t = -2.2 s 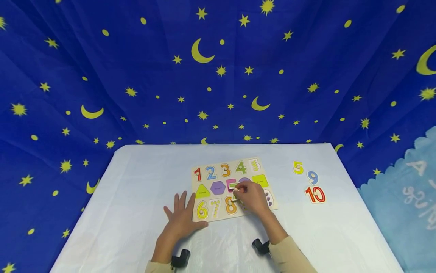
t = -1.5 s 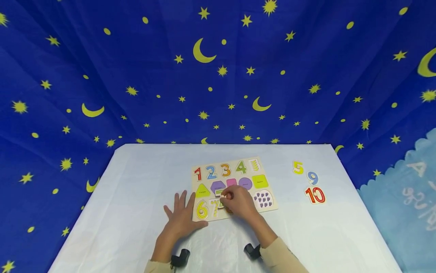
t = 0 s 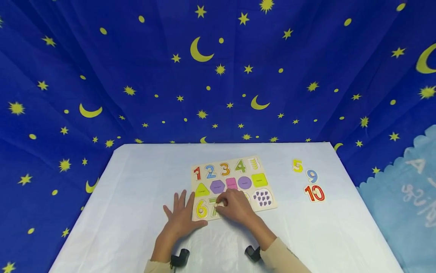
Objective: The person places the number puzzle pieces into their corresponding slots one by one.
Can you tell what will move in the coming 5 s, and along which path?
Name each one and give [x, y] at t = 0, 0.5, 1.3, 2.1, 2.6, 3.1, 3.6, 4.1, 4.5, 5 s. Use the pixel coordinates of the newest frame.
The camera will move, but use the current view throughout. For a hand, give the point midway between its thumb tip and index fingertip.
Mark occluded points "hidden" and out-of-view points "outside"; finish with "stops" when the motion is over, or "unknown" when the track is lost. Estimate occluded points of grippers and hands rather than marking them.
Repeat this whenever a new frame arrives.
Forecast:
red number 10 puzzle piece: [315, 193] [315, 193] [315, 193] [315, 193] [315, 193] [315, 192] [315, 192] [313, 192] [310, 193] [306, 195]
right hand: [216, 205] [233, 201] [261, 196] [288, 194] [309, 192] [315, 192] [316, 193] [314, 193] [311, 193] [307, 195]

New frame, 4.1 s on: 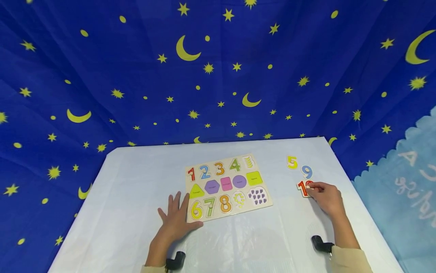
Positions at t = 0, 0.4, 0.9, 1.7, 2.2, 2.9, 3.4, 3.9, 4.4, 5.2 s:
red number 10 puzzle piece: [307, 188] [305, 189] [300, 191] [283, 190] [267, 192] [257, 195] stops
right hand: [309, 189] [306, 189] [302, 192] [283, 190] [267, 193] [256, 196] [256, 198] [259, 194] [273, 187] [290, 179]

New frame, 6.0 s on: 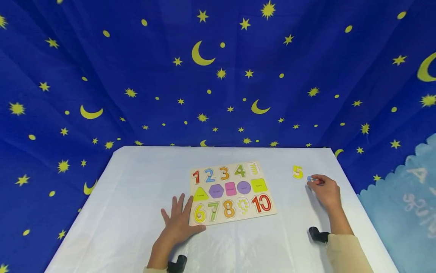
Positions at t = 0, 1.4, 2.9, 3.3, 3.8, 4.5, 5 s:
blue number 9 puzzle piece: [312, 181] [310, 183] [283, 185] [275, 187] [265, 191] [252, 197] [245, 202]
right hand: [310, 181] [311, 182] [283, 184] [275, 186] [264, 191] [251, 198] [244, 202]

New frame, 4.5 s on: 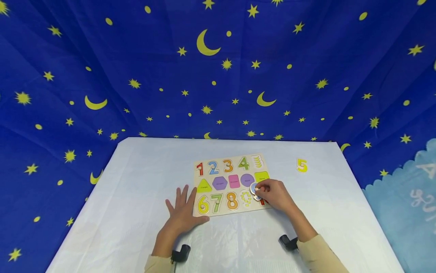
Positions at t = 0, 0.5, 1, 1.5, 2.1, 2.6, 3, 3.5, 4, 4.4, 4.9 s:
blue number 9 puzzle piece: [255, 190] [249, 195] [246, 198] stops
right hand: [255, 191] [248, 195] [245, 198] [244, 199] [261, 185] [278, 178] [291, 174] [299, 169] [302, 165] stops

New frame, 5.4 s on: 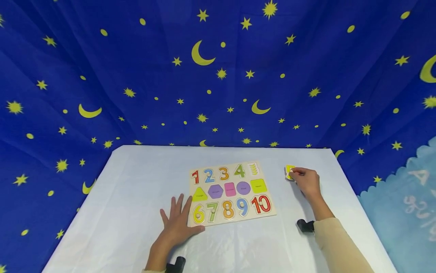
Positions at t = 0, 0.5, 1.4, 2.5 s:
yellow number 5 puzzle piece: [290, 172] [278, 171] [260, 169] [253, 170]
right hand: [291, 172] [278, 170] [261, 169] [252, 168]

